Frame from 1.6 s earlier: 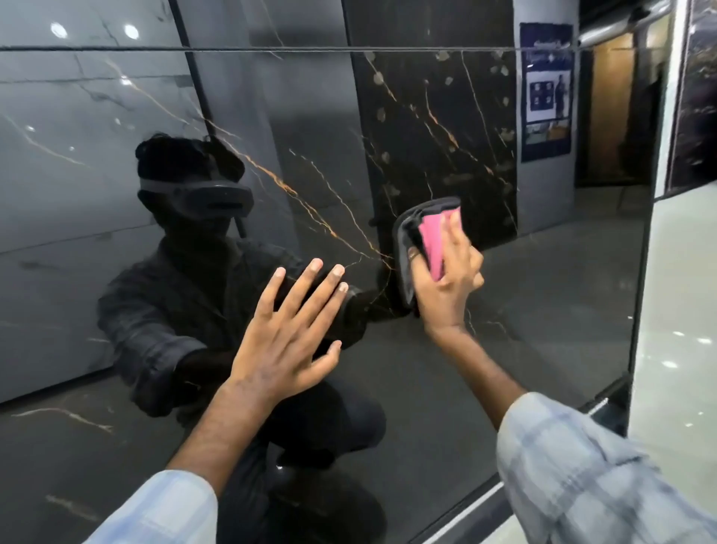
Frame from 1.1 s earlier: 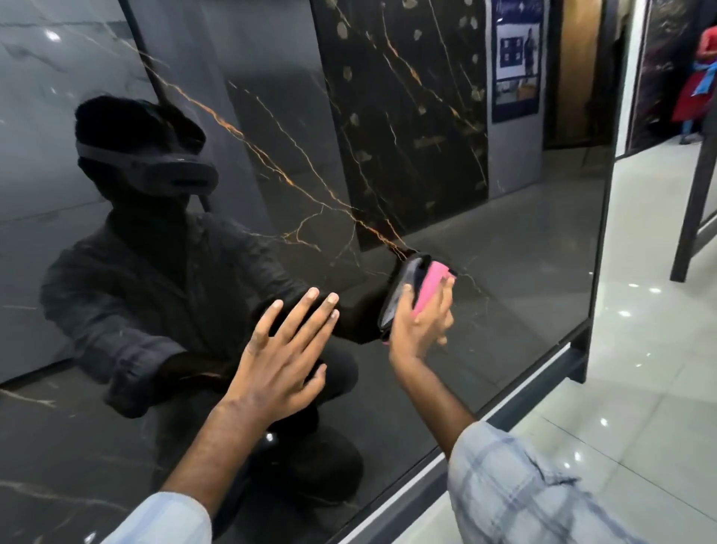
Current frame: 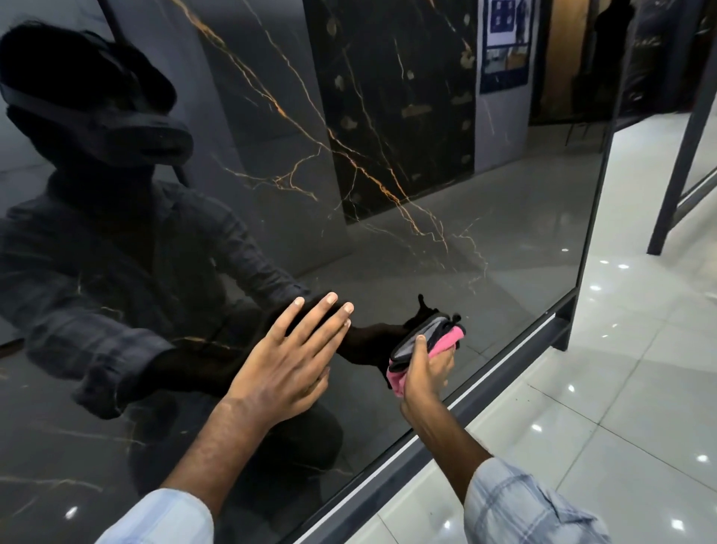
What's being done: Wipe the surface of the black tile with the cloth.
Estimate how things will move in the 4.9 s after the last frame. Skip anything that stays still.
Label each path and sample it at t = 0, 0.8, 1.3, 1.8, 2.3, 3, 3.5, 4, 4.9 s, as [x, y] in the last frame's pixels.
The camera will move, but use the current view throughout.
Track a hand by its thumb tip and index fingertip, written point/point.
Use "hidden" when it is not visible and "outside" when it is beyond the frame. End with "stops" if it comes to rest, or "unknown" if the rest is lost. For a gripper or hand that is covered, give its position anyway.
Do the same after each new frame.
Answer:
pink and dark grey cloth: [425, 349] [410, 378] [415, 412] [395, 433] [464, 328] [458, 380] [466, 307] [470, 359] [470, 211]
left hand: [321, 358]/[338, 307] [323, 357]/[338, 307] [328, 361]/[340, 311] [334, 355]/[343, 305] [405, 339]/[414, 296] [400, 337]/[412, 291] [405, 340]/[413, 291] [410, 327]/[412, 281] [390, 261]/[384, 211]
right hand: [418, 332]/[448, 339] [402, 361]/[431, 359] [410, 399]/[434, 410] [399, 410]/[396, 426] [445, 332]/[473, 320] [457, 363]/[471, 386] [452, 313]/[477, 302] [465, 340]/[480, 349] [462, 234]/[477, 187]

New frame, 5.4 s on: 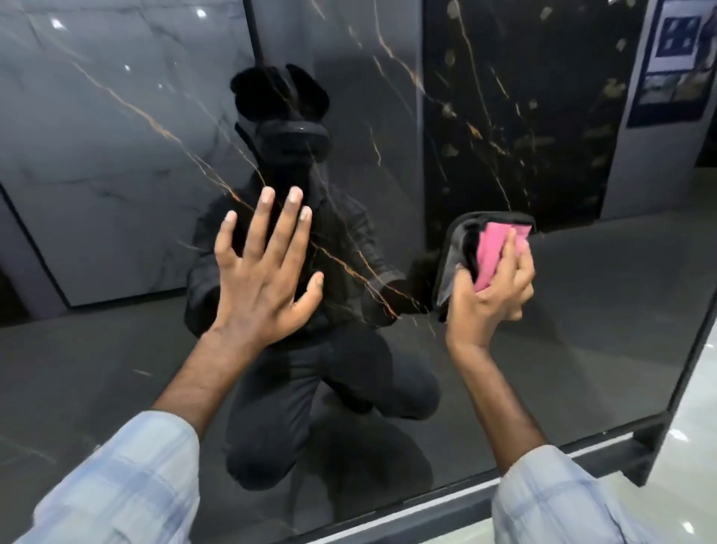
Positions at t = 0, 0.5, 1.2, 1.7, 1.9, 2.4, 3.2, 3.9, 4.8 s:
pink and dark grey cloth: [486, 256] [463, 204] [406, 147] [445, 25] [288, 56] outside outside outside [491, 100]
left hand: [311, 266]/[292, 203] [314, 266]/[296, 205] [282, 218]/[252, 140] [253, 152]/[213, 67] [255, 157]/[217, 73] [271, 158]/[240, 70] [378, 190]/[375, 116] stops
right hand: [445, 280]/[484, 231] [430, 240]/[479, 182] [421, 176]/[435, 106] [422, 71]/outside [316, 108]/[279, 9] [425, 23]/outside outside outside [454, 122]/[464, 45]

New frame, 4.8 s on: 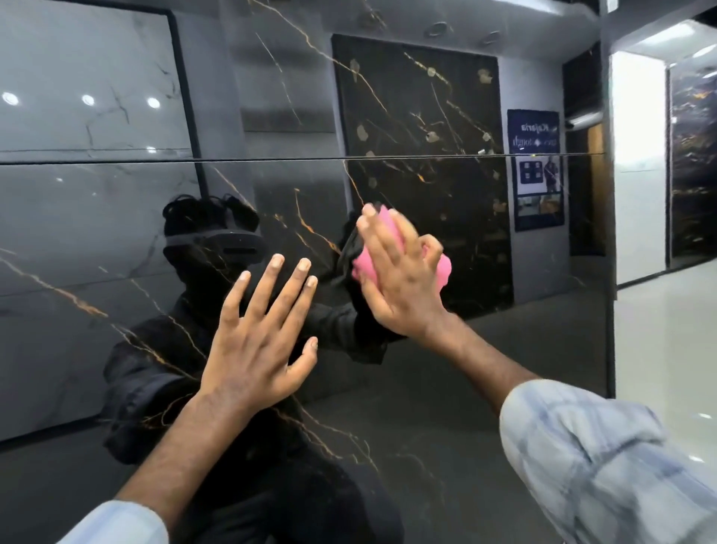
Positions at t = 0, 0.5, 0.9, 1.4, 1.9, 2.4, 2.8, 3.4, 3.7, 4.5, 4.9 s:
pink and dark grey cloth: [394, 258] [396, 321] [417, 308] [457, 329] [478, 404] [455, 493] [453, 474] outside [491, 498] [507, 502] [523, 492]
left hand: [307, 331]/[300, 272] [319, 373]/[327, 311] [318, 381]/[327, 322] [352, 463]/[372, 404] [354, 460]/[370, 405] outside/[379, 488] outside/[382, 507] [406, 532]/[413, 485] [434, 539]/[438, 494] [451, 510]/[466, 465] [448, 514]/[469, 466]
right hand: [368, 272]/[368, 221] [367, 337]/[369, 288] [390, 301]/[418, 262] [441, 321]/[473, 295] [483, 395]/[512, 388] [466, 457]/[493, 460] [468, 461]/[497, 457] [484, 540]/outside [499, 479]/[523, 466] [527, 478]/[539, 485] [524, 478]/[545, 460]

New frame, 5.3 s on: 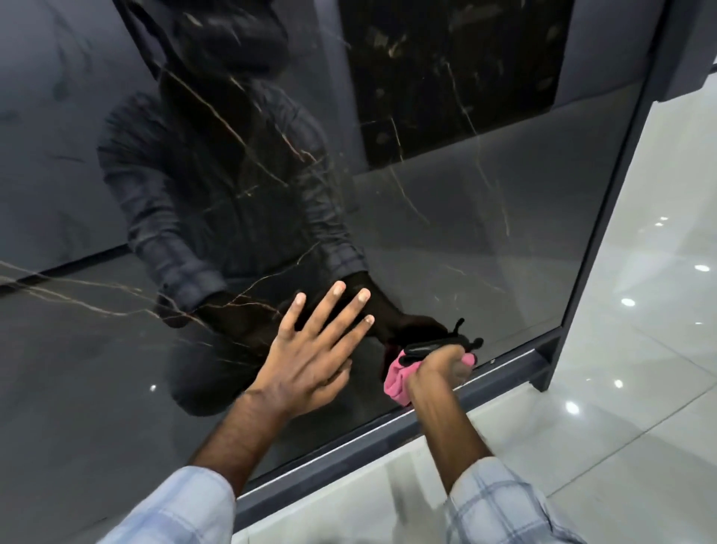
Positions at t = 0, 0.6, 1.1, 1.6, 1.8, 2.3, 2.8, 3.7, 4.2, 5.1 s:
pink and dark grey cloth: [422, 366] [351, 190] [290, 116] outside outside outside outside outside outside [449, 228]
left hand: [343, 356]/[365, 311] [195, 228]/[192, 163] [77, 95]/[50, 13] [108, 95]/outside outside outside [204, 7]/outside [314, 198]/[341, 124] [315, 198]/[337, 128] [357, 336]/[389, 296]
right hand: [459, 349]/[450, 357] [312, 207]/[283, 162] [274, 120]/[214, 23] outside outside unknown

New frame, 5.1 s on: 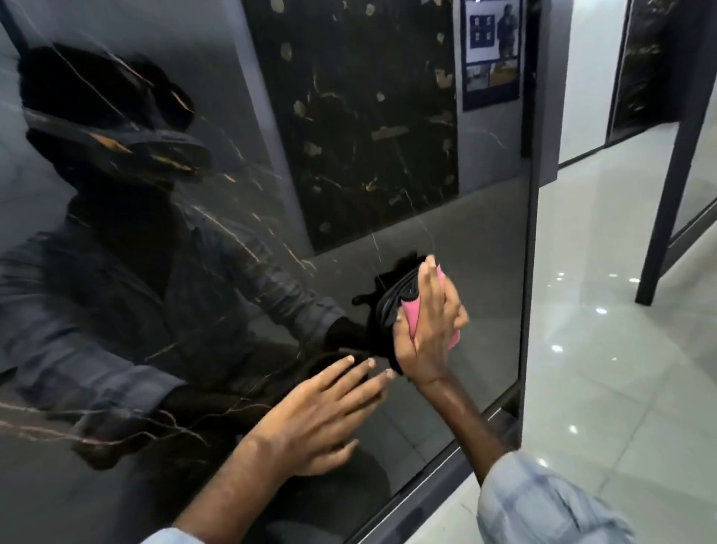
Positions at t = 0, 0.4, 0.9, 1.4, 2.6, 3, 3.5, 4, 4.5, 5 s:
pink and dark grey cloth: [419, 308] [430, 373] [436, 440] [435, 453] [467, 386] [469, 301] [435, 118] outside outside outside
left hand: [349, 424]/[374, 377] [347, 413]/[374, 364] [355, 420]/[379, 373] [360, 420]/[375, 378] [393, 373]/[414, 325] [397, 315]/[408, 270] [328, 196]/[327, 120] [326, 197]/[328, 123] [378, 154]/[383, 79] [379, 154]/[385, 69]
right hand: [406, 294]/[433, 250] [426, 364]/[456, 339] [456, 421]/[466, 423] [462, 428]/[472, 438] [481, 369]/[501, 367] [459, 278]/[489, 252] [394, 126]/[412, 48] outside outside outside

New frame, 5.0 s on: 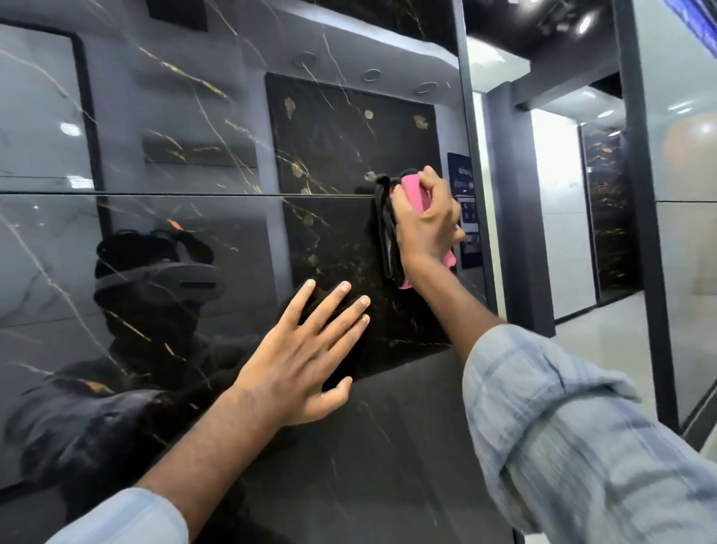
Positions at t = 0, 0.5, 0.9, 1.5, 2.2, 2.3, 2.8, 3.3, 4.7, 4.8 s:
pink and dark grey cloth: [412, 222] [409, 229] [435, 229] [449, 251] [477, 313] [474, 322] [484, 355] [484, 430] outside outside
left hand: [343, 371]/[352, 306] [358, 388]/[370, 340] [375, 384]/[387, 328] [374, 384]/[388, 328] [390, 463]/[406, 413] [393, 493]/[415, 434] [384, 493]/[408, 434] outside/[417, 526] outside/[421, 534] outside/[422, 535]
right hand: [401, 184]/[417, 172] [383, 240]/[383, 208] [416, 228]/[421, 199] [433, 244]/[453, 213] [474, 301]/[496, 283] [474, 306]/[497, 291] [481, 351]/[505, 334] [481, 418]/[507, 398] outside outside

